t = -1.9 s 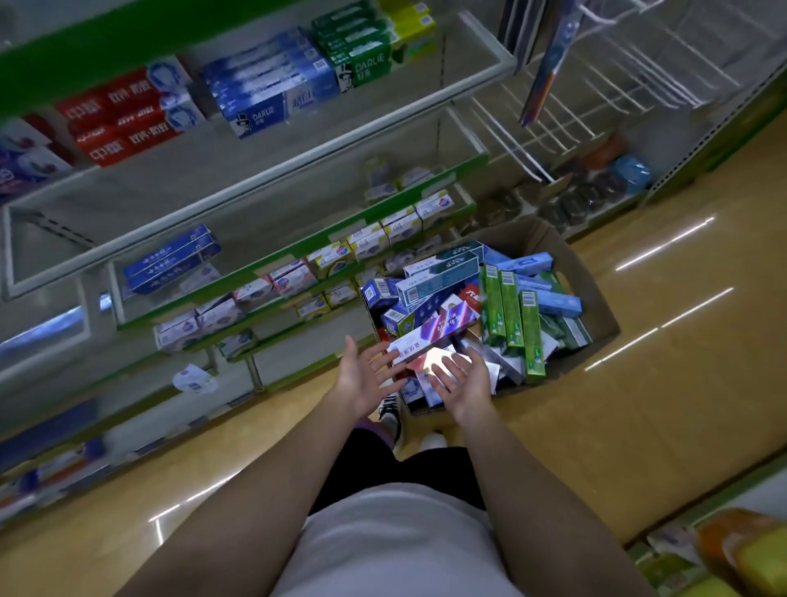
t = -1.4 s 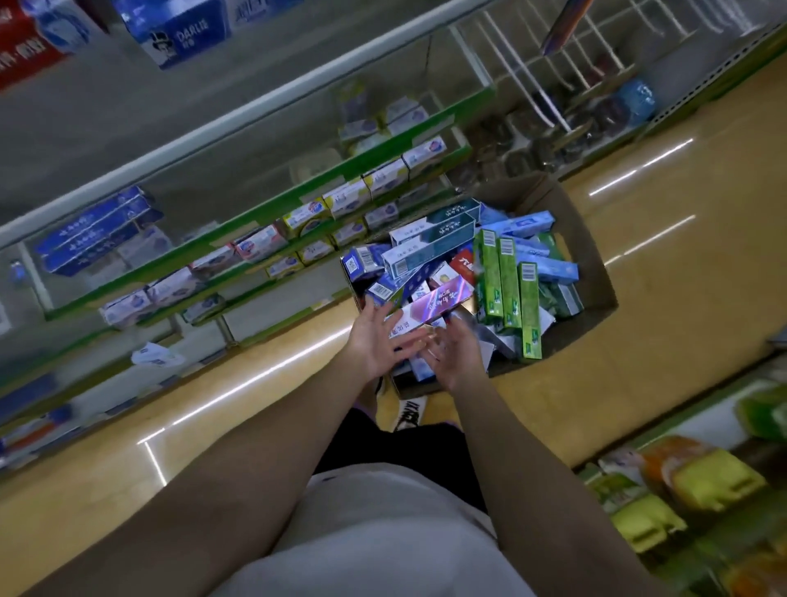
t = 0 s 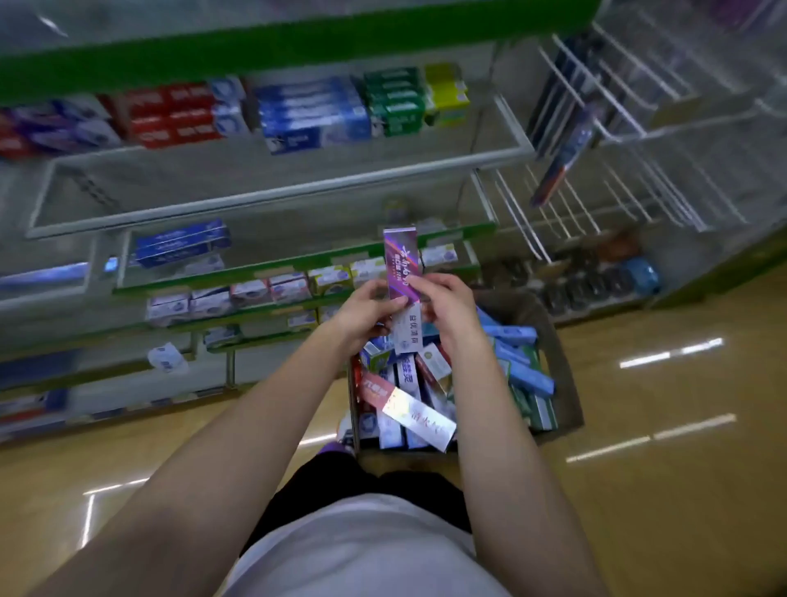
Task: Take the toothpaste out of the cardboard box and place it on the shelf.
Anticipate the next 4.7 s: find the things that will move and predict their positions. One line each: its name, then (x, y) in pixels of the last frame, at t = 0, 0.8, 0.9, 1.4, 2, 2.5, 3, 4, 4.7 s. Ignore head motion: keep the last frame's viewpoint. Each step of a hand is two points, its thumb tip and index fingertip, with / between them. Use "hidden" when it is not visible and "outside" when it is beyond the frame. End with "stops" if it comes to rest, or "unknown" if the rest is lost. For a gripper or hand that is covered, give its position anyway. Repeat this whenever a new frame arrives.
purple and white toothpaste box: (403, 289) (186, 215) (139, 210) (79, 122) outside outside outside outside outside
left hand: (407, 301)/(400, 292) (141, 239)/(106, 205) (97, 233)/(62, 194) outside outside outside outside/(264, 7) outside/(256, 3) (276, 8)/(256, 35)
right hand: (406, 280)/(419, 283) (245, 211)/(284, 197) (200, 207)/(239, 191) (150, 123)/(186, 95) outside outside outside outside outside

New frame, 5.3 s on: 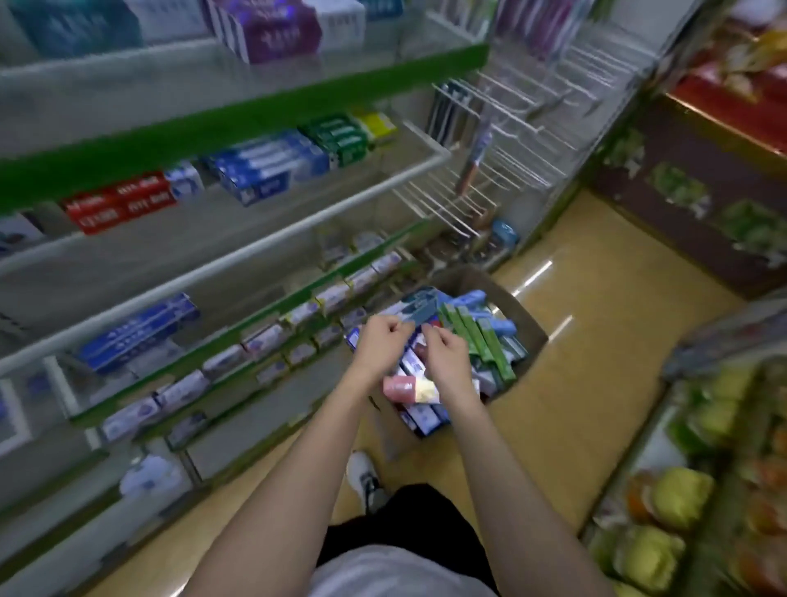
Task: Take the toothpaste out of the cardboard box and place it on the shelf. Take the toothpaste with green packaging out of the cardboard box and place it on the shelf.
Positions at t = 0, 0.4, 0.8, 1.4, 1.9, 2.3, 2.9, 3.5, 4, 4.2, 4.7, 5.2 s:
green Darlie toothpaste box: (476, 335) (476, 335) (476, 335) (476, 335) (477, 329) (472, 331) (485, 329) (484, 321) (439, 334) (412, 349) (320, 426) (234, 446)
green Darlie toothpaste box: (497, 350) (497, 350) (497, 350) (497, 350) (497, 350) (497, 350) (489, 363) (504, 315) (464, 316) (445, 330) (369, 394) (289, 389)
left hand: (410, 326)/(396, 343) (413, 377)/(416, 387) (469, 375)/(473, 374) (500, 364)/(503, 364) (498, 348)/(488, 348) (491, 350)/(479, 351) (513, 342)/(492, 351) (505, 330)/(484, 337) (470, 355)/(466, 350) (452, 380)/(447, 366) (397, 452)/(359, 445) (328, 471)/(278, 451)
right hand: (423, 325)/(428, 350) (435, 380)/(436, 395) (502, 377)/(499, 383) (538, 346)/(530, 361) (521, 323)/(519, 335) (507, 311)/(504, 333) (486, 354)/(485, 369) (494, 308)/(487, 329) (466, 335)/(450, 336) (451, 360)/(433, 338) (395, 419)/(365, 408) (332, 399)/(311, 389)

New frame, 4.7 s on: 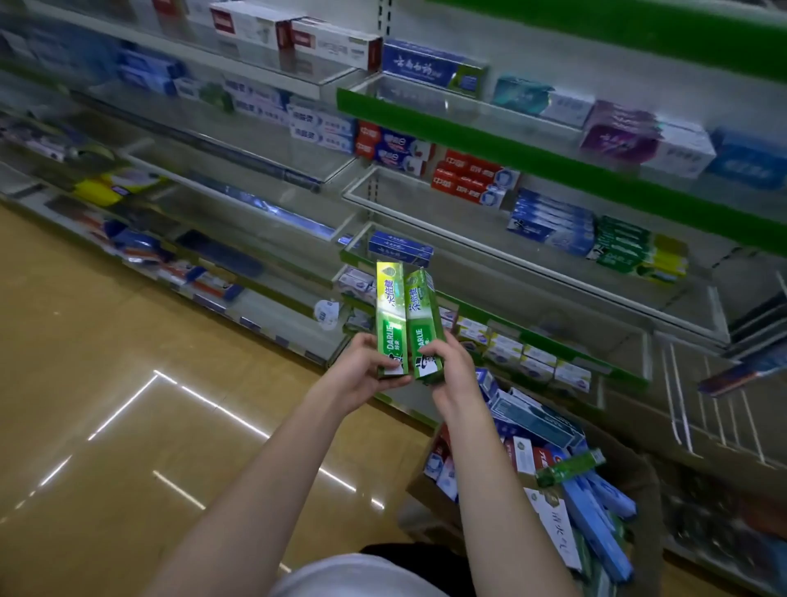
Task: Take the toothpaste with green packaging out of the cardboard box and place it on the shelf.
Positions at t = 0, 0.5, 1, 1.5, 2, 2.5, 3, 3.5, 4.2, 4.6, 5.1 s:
green Darlie toothpaste box: (391, 319) (360, 275) (340, 217) (292, 190) (214, 149) (152, 118) (111, 80) (65, 63) outside outside outside
green Darlie toothpaste box: (424, 324) (401, 273) (376, 217) (324, 191) (237, 144) (177, 115) (143, 77) (89, 59) outside outside outside
left hand: (398, 371)/(391, 344) (367, 324)/(366, 294) (353, 248)/(351, 236) (287, 189)/(300, 205) (187, 141)/(219, 160) (125, 107)/(157, 128) (88, 69)/(115, 88) (57, 60)/(64, 69) outside outside outside
right hand: (419, 354)/(415, 330) (408, 296)/(409, 294) (387, 235)/(382, 236) (335, 207)/(331, 214) (246, 160)/(240, 164) (188, 130)/(181, 134) (151, 85)/(152, 98) (95, 72)/(98, 82) outside outside outside

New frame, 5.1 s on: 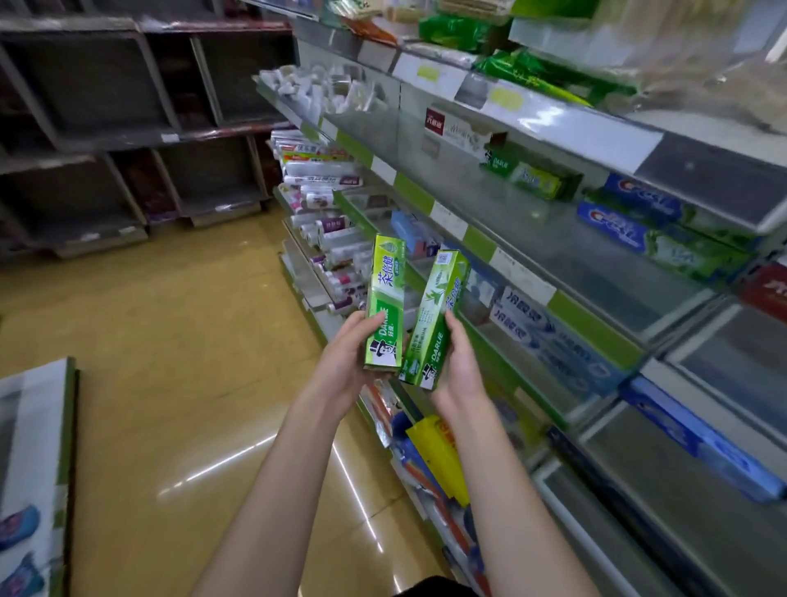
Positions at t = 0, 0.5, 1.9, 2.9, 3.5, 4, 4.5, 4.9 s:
green Darlie toothpaste box: (386, 303) (402, 204) (412, 144) (438, 138) (403, 130) stops
green Darlie toothpaste box: (435, 319) (428, 222) (429, 175) (440, 162) (472, 164) (493, 166) stops
left hand: (389, 318)/(392, 322) (394, 218)/(404, 221) (431, 152)/(439, 159) (434, 158)/(444, 159) (468, 156)/(475, 153) (483, 173)/(495, 135) (479, 168)/(488, 136) (486, 162)/(489, 142)
right hand: (443, 312)/(413, 313) (441, 231)/(411, 223) (450, 176)/(441, 181) (454, 163)/(463, 157) (486, 180)/(500, 167) (514, 182)/(540, 163) (513, 182)/(544, 166) (503, 179)/(532, 165)

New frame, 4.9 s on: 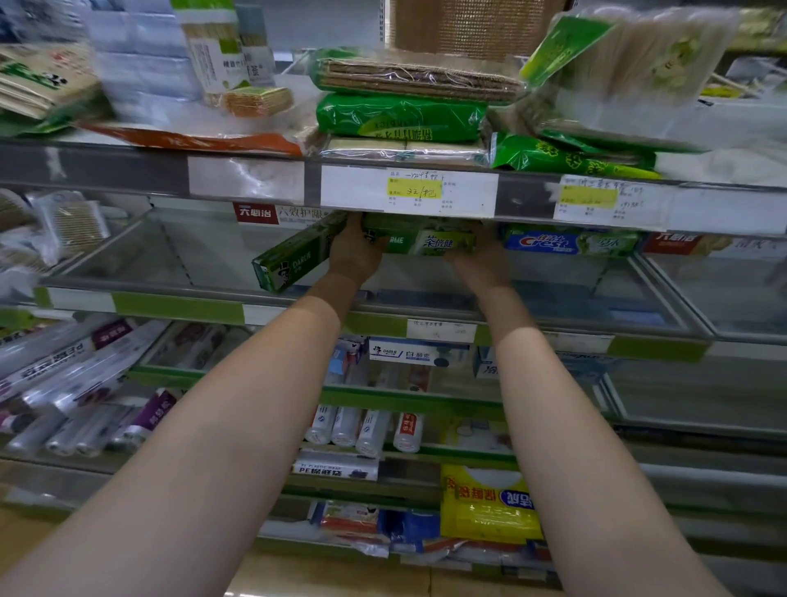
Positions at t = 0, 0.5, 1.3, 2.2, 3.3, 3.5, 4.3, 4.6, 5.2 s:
green Darlie toothpaste box: (299, 254) (299, 254) (299, 254) (288, 258) (280, 263) (266, 266) (380, 271) (396, 257) (405, 253)
left hand: (385, 237)/(363, 212) (378, 237)/(366, 218) (362, 239)/(359, 230) (316, 238)/(301, 238) (266, 236)/(269, 240) (244, 245)/(261, 235) (362, 261)/(348, 245) (371, 247)/(350, 245) (383, 253)/(366, 248)
right hand: (450, 253)/(460, 225) (442, 256)/(456, 226) (463, 247)/(497, 219) (310, 271)/(314, 267) (334, 270)/(345, 235) (315, 270)/(338, 242) (419, 287)/(433, 245) (435, 281)/(440, 238) (460, 260)/(486, 234)

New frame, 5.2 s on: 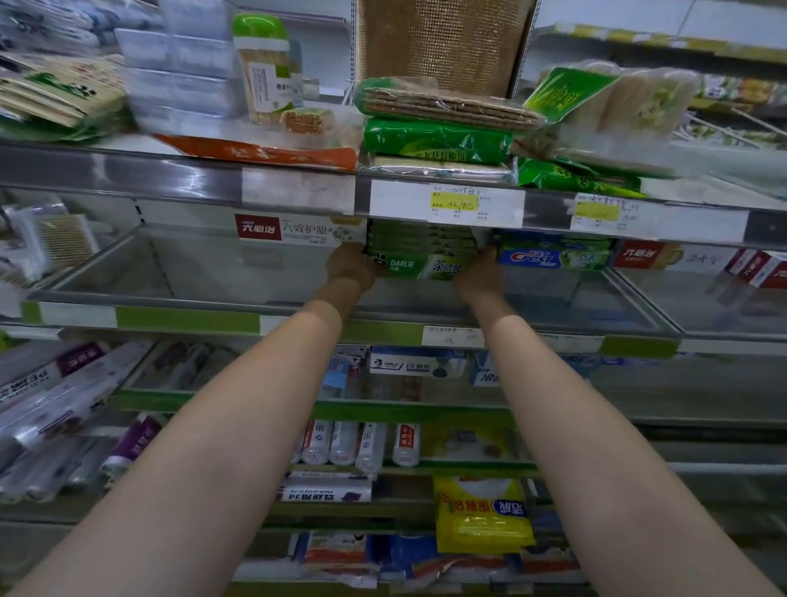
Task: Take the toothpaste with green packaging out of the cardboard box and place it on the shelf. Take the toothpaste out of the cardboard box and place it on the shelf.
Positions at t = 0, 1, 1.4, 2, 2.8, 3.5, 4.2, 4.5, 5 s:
left hand: (391, 267)/(373, 263) (389, 267)/(374, 261) (388, 266)/(370, 266) (488, 283)/(483, 296) outside outside outside outside outside
right hand: (464, 273)/(485, 249) (463, 276)/(477, 253) (464, 267)/(486, 254) (531, 314)/(521, 316) outside outside outside outside outside

